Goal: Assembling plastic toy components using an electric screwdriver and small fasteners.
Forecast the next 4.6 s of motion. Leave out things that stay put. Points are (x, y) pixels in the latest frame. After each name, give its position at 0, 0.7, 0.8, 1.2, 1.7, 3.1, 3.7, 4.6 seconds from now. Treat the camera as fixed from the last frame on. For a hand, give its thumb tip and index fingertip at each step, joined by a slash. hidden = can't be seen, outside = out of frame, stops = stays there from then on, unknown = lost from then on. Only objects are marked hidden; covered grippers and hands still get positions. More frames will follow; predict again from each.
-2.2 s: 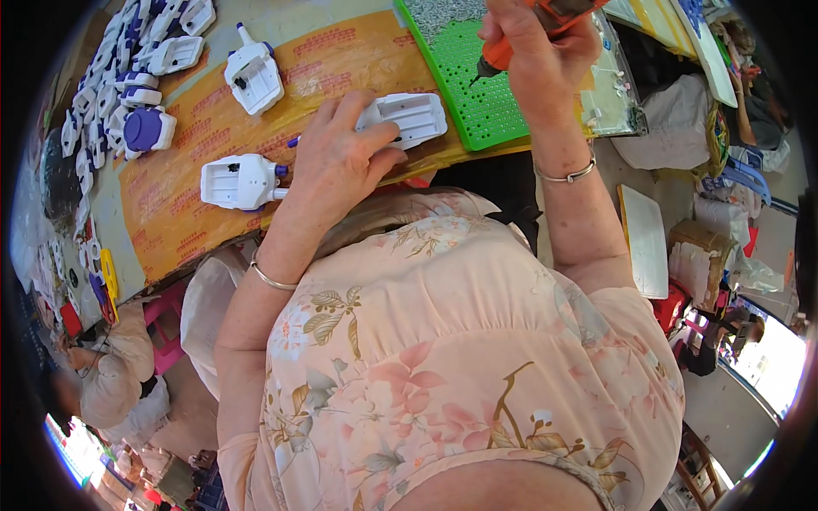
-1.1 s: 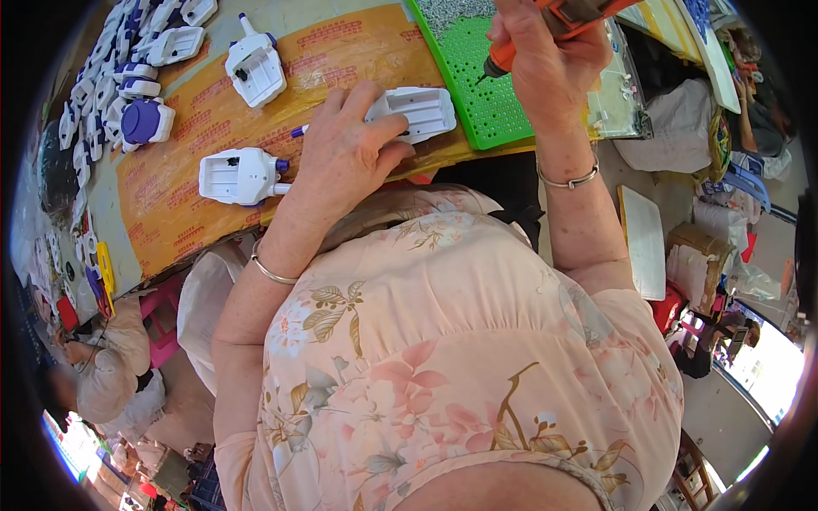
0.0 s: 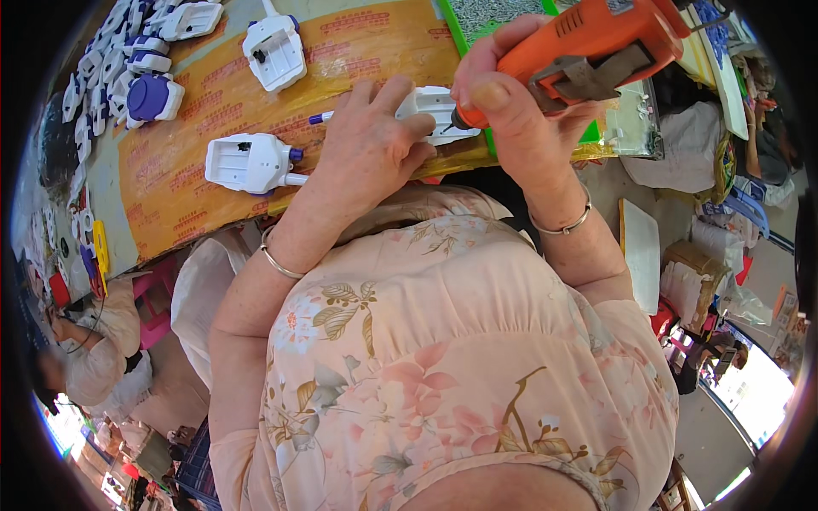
orange electric screwdriver: (575, 57) (553, 61) (594, 72) (644, 101) (630, 101) (595, 76) (586, 85) (574, 72)
white and purple toy walkie-talkie: (415, 118) (415, 115) (419, 116) (415, 98) (380, 103) (204, 270) hidden hidden
white and purple toy walkie-talkie: (248, 162) (248, 162) (248, 162) (248, 162) (248, 162) (177, 278) hidden hidden
left hand: (419, 147)/(425, 127) (420, 147)/(433, 110) (417, 144)/(433, 95) (413, 128)/(413, 87) (338, 107)/(382, 111) (212, 308)/(171, 257) (193, 190)/(169, 158) (203, 28)/(196, 24)
right hand: (475, 75)/(498, 40) (445, 99)/(472, 58) (495, 88)/(517, 39) (555, 89)/(578, 55) (534, 100)/(567, 68) (555, 67)/(562, 33) (520, 93)/(546, 59) (496, 81)/(530, 45)

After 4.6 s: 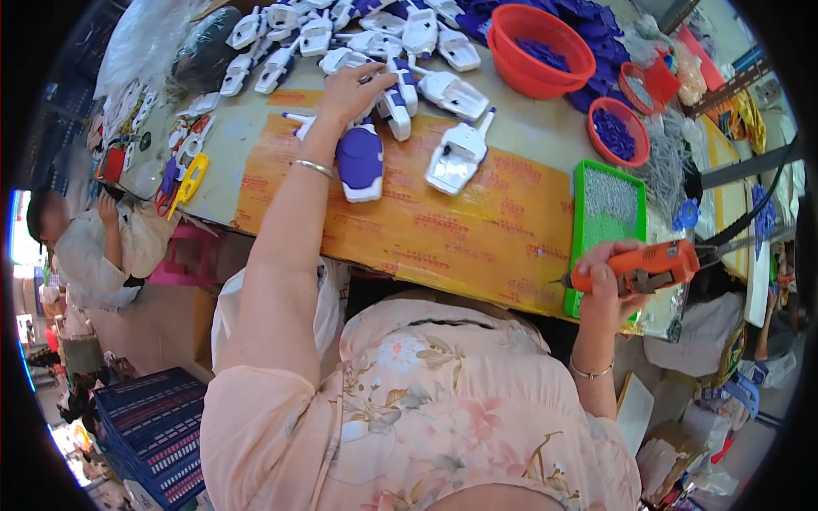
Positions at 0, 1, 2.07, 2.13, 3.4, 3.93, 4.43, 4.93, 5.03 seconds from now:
orange electric screwdriver: (639, 270) (685, 274) (669, 268) (669, 270) (639, 246) (623, 230) (669, 246) (668, 243) (679, 255)
white and purple toy walkie-talkie: (458, 157) (525, 262) (529, 268) (528, 268) (528, 271) (531, 270) (533, 261) stops
white and purple toy walkie-talkie: (403, 84) (471, 165) stops
white and purple toy walkie-talkie: (392, 111) (422, 148) stops
left hand: (391, 80)/(381, 68) (510, 261)/(530, 231) (501, 281)/(530, 242) (500, 282)/(529, 242) (508, 288)/(530, 251) (510, 288)/(532, 251) (511, 280)/(532, 240) stops
right hand: (591, 261)/(620, 242) (650, 259)/(662, 248) (633, 248)/(644, 241) (632, 250)/(643, 243) (572, 230)/(607, 215) (577, 220)/(603, 213) (647, 225)/(663, 217) (640, 219)/(659, 218) (656, 232)/(673, 226)

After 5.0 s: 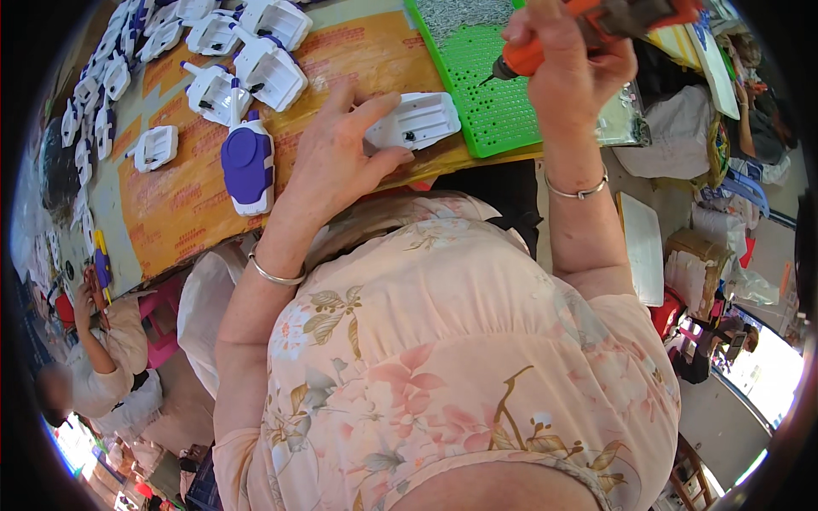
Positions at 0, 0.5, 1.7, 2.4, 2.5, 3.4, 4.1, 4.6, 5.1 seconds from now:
orange electric screwdriver: (591, 24) (544, 45) (611, 41) (589, 38) (598, 41) (593, 50) (488, 49) (542, 53) (607, 64)
white and purple toy walkie-talkie: (405, 123) (396, 125) (365, 104) (366, 140) (371, 141) (367, 145) (365, 148) (346, 143) (345, 78)
left hand: (399, 156)/(394, 100) (406, 161)/(403, 104) (379, 124)/(337, 134) (376, 175)/(379, 107) (379, 177)/(380, 109) (388, 170)/(383, 114) (391, 167)/(391, 111) (387, 156)/(364, 108) (250, 89)/(279, 39)
right hand: (533, 5)/outside (445, 74)/(471, 32) (575, 45)/(588, 22) (526, 32)/(554, 17) (548, 42)/(572, 26) (573, 19)/(519, 6) (375, 136)/(393, 73) (439, 93)/(460, 30) (496, 61)/(533, 35)

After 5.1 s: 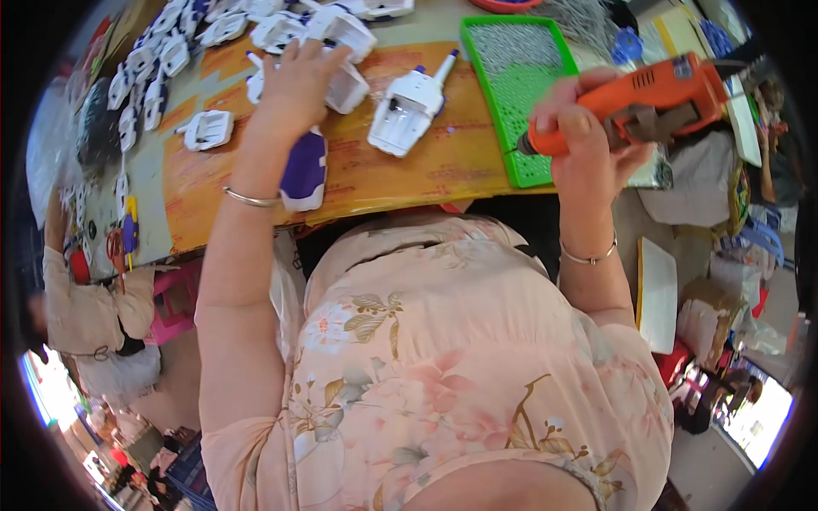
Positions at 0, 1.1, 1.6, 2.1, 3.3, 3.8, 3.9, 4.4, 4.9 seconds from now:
orange electric screwdriver: (633, 109) (618, 91) (612, 82) (547, 74) (609, 72) (611, 71) (627, 79) (586, 92) (578, 101)
white and purple toy walkie-talkie: (335, 79) (450, 156) (451, 159) (451, 160) (455, 151) stops
left hand: (307, 94)/(340, 51) (436, 190)/(440, 128) (433, 188)/(442, 135) (440, 192)/(446, 139) (437, 182)/(442, 132) (436, 186)/(463, 159) (438, 186)/(459, 159) (447, 187)/(460, 165) (449, 186)/(463, 165)
right hand: (539, 100)/(572, 79) (575, 104)/(612, 90) (525, 66)/(572, 41) (463, 94)/(497, 72) (559, 58)/(581, 48) (561, 55)/(586, 47) (599, 77)/(618, 58) (482, 100)/(520, 68) (485, 115)/(506, 94)

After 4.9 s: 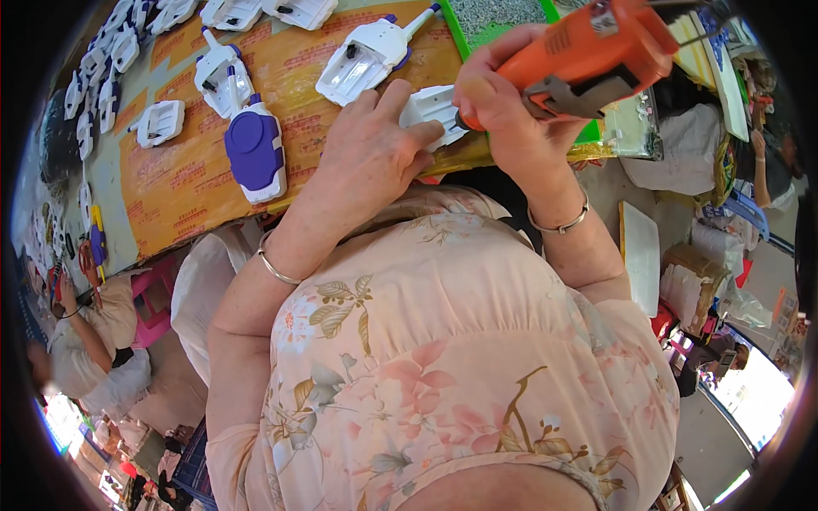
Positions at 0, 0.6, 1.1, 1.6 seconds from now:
orange electric screwdriver: (575, 66) (651, 60) (627, 64) (627, 66)
white and purple toy walkie-talkie: (424, 120) (393, 109) (390, 119) (384, 124)
left hand: (423, 157)/(437, 134) (420, 134)/(368, 124) (389, 150)/(417, 95) (395, 156)/(410, 96)
right hand: (464, 80)/(489, 56) (589, 33)/(606, 16) (566, 53)/(593, 35) (581, 89)/(613, 71)

